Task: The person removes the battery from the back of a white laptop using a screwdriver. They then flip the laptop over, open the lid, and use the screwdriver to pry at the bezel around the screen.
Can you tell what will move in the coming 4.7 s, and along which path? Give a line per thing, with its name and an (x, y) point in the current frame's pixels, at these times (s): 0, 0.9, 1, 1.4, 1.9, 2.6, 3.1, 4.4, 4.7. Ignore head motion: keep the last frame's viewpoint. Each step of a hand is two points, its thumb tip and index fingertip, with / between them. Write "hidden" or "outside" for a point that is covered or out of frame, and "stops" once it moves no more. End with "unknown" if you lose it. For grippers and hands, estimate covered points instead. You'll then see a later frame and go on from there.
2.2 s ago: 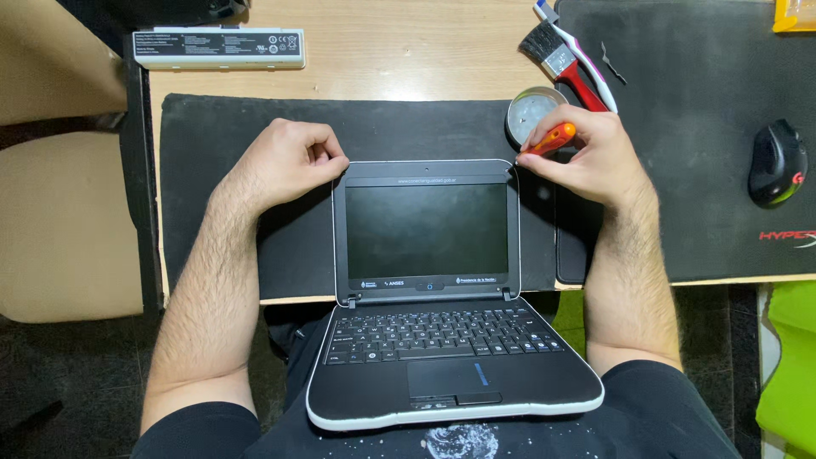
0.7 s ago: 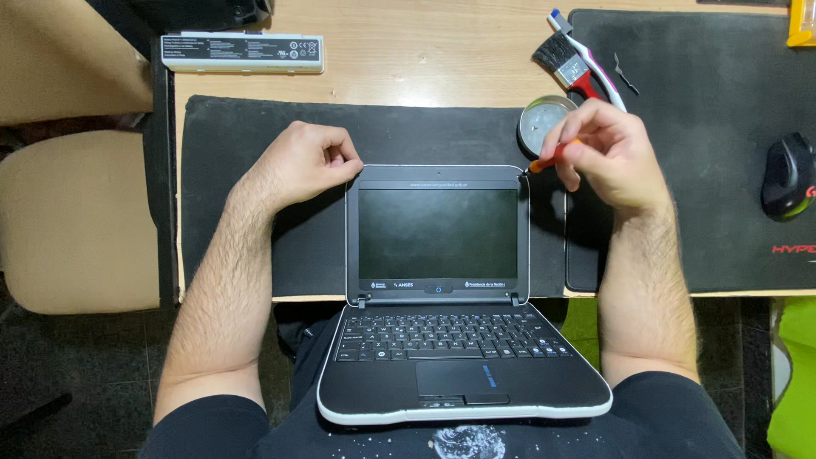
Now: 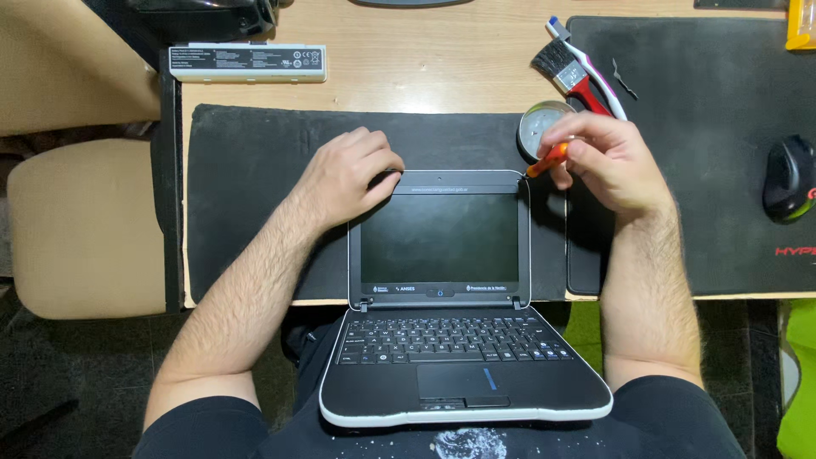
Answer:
orange-red screwdriver: (547, 161) (552, 159) (549, 157) (551, 157) (555, 160) (553, 154) (616, 111) (566, 248) (554, 277)
right hand: (565, 145)/(548, 142) (564, 154)/(545, 138) (567, 140)/(541, 143) (575, 132)/(546, 148) (559, 158)/(551, 139) (546, 165)/(539, 143) (652, 86)/(628, 90) (538, 263)/(563, 235) (527, 289)/(551, 267)

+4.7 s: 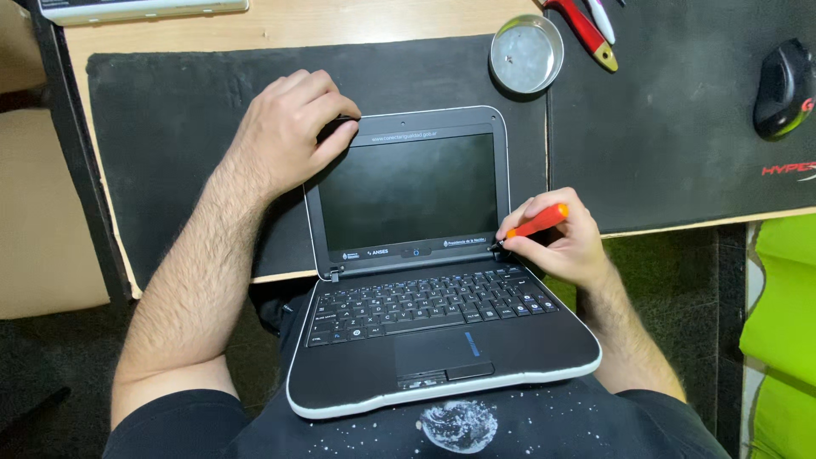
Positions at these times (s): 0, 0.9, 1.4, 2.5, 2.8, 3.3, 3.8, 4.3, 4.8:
orange-red screwdriver: (534, 224) (520, 247) (519, 267) (529, 261) (526, 263) (527, 264) (524, 260) (524, 254) (535, 232)
right hand: (506, 240)/(530, 215) (530, 265)/(503, 238) (523, 276)/(503, 270) (523, 275)/(519, 265) (523, 280)/(514, 267) (521, 278)/(508, 272) (529, 259)/(501, 264) (533, 257)/(523, 237) (529, 243)/(514, 233)

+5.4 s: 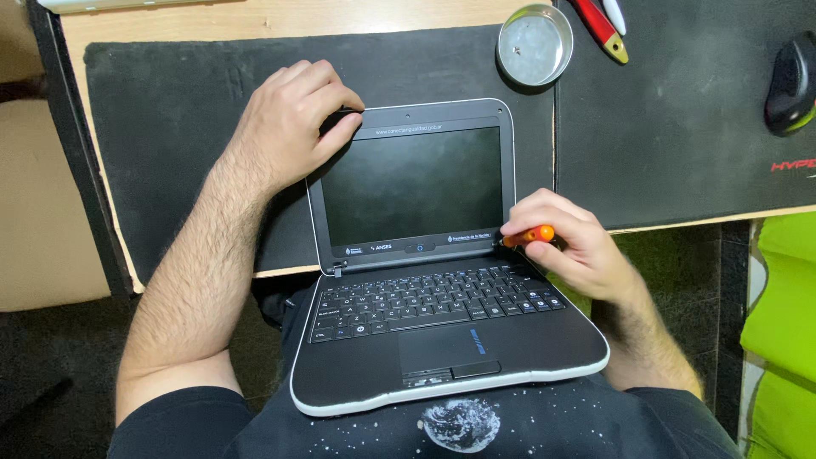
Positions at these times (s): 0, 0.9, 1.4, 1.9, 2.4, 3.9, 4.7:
orange-red screwdriver: (529, 236) (528, 232) (607, 102) outside (419, 133) hidden (329, 287)
left hand: (357, 111)/(354, 107) (357, 110)/(355, 108) (356, 112)/(351, 108) (354, 112)/(352, 110) (346, 110)/(336, 111) stops
right hand: (530, 247)/(505, 233) (535, 237)/(513, 222) (562, 115)/(596, 93) outside (406, 149)/(404, 128) (320, 275)/(312, 284) (335, 316)/(332, 289)

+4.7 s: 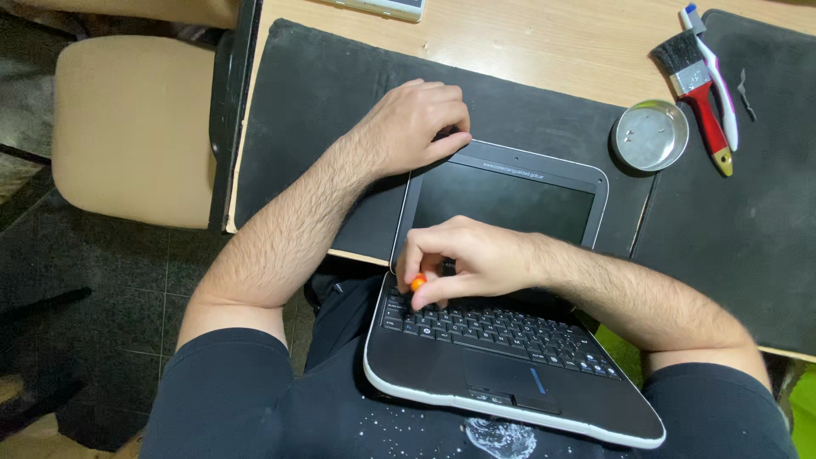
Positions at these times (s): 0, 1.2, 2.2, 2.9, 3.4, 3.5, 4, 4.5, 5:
orange-red screwdriver: (417, 280) (426, 286) (422, 282) (420, 281) (413, 273) (410, 267) (410, 249) (421, 237) (620, 143)
right hand: (415, 309)/(417, 284) (422, 321)/(421, 299) (416, 311)/(417, 281) (417, 309)/(411, 285) (412, 290)/(403, 287) (414, 265)/(387, 280) (404, 271)/(377, 246) (414, 242)/(399, 232) (577, 164)/(611, 139)

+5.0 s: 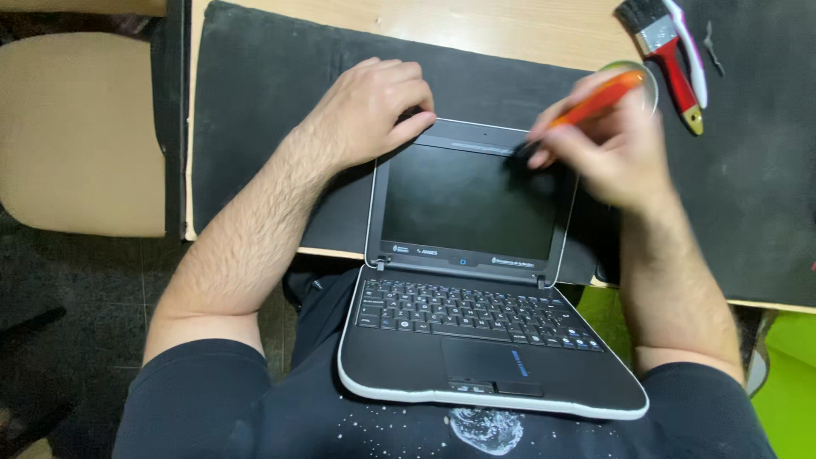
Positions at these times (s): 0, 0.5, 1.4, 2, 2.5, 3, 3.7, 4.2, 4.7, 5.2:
orange-red screwdriver: (589, 107) (730, 65) (680, 73) (660, 65) (640, 79) (655, 94) (605, 174) (657, 106) (633, 122) (632, 126)
round metal tin: (627, 84) (627, 84) (637, 83) (617, 51) (626, 60) (646, 63) stops
left hand: (430, 113)/(419, 115) (396, 77)/(390, 83) (416, 100)/(408, 102) (418, 101)/(411, 103) (420, 101)/(416, 99) (441, 119)/(439, 113) (455, 124)/(454, 117) (465, 126)/(466, 122) stops
right hand: (547, 133)/(579, 103) (691, 60)/(725, 61) (612, 121)/(656, 71) (611, 93)/(644, 67) (604, 102)/(628, 97) (609, 103)/(642, 114) (570, 201)/(599, 203) (623, 116)/(606, 111) (595, 127)/(648, 97) (595, 124)/(676, 86)

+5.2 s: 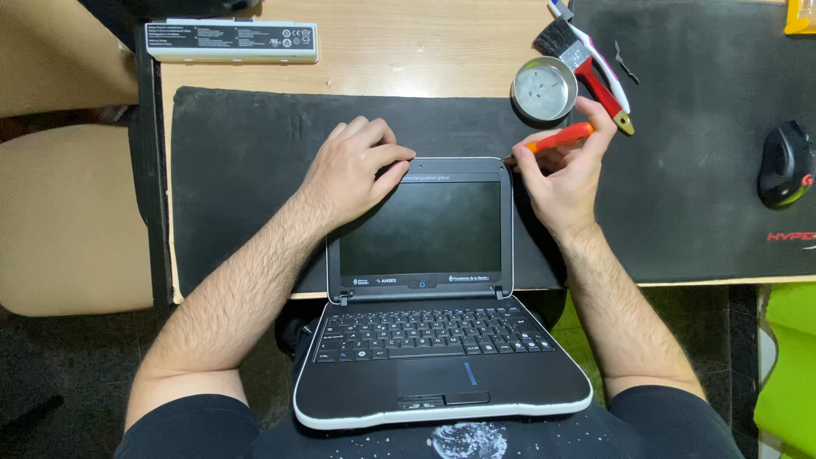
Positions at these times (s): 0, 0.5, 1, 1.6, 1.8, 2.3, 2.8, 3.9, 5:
orange-red screwdriver: (552, 142) (548, 143) (541, 142) (532, 137) (536, 138) (546, 123) (555, 123) (562, 126) (344, 115)
left hand: (406, 162)/(408, 158) (405, 162)/(407, 159) (407, 161)/(407, 159) (455, 174)/(447, 156) (462, 159)/(450, 155) (468, 153)/(449, 167) (470, 149)/(447, 167) (410, 149)/(418, 147) (321, 168)/(318, 173)
right hand: (521, 144)/(578, 103) (516, 149)/(568, 110) (511, 149)/(555, 119) (506, 151)/(534, 112) (510, 150)/(545, 110) (513, 145)/(551, 95) (521, 144)/(564, 85) (523, 143)/(577, 89) (338, 151)/(325, 88)

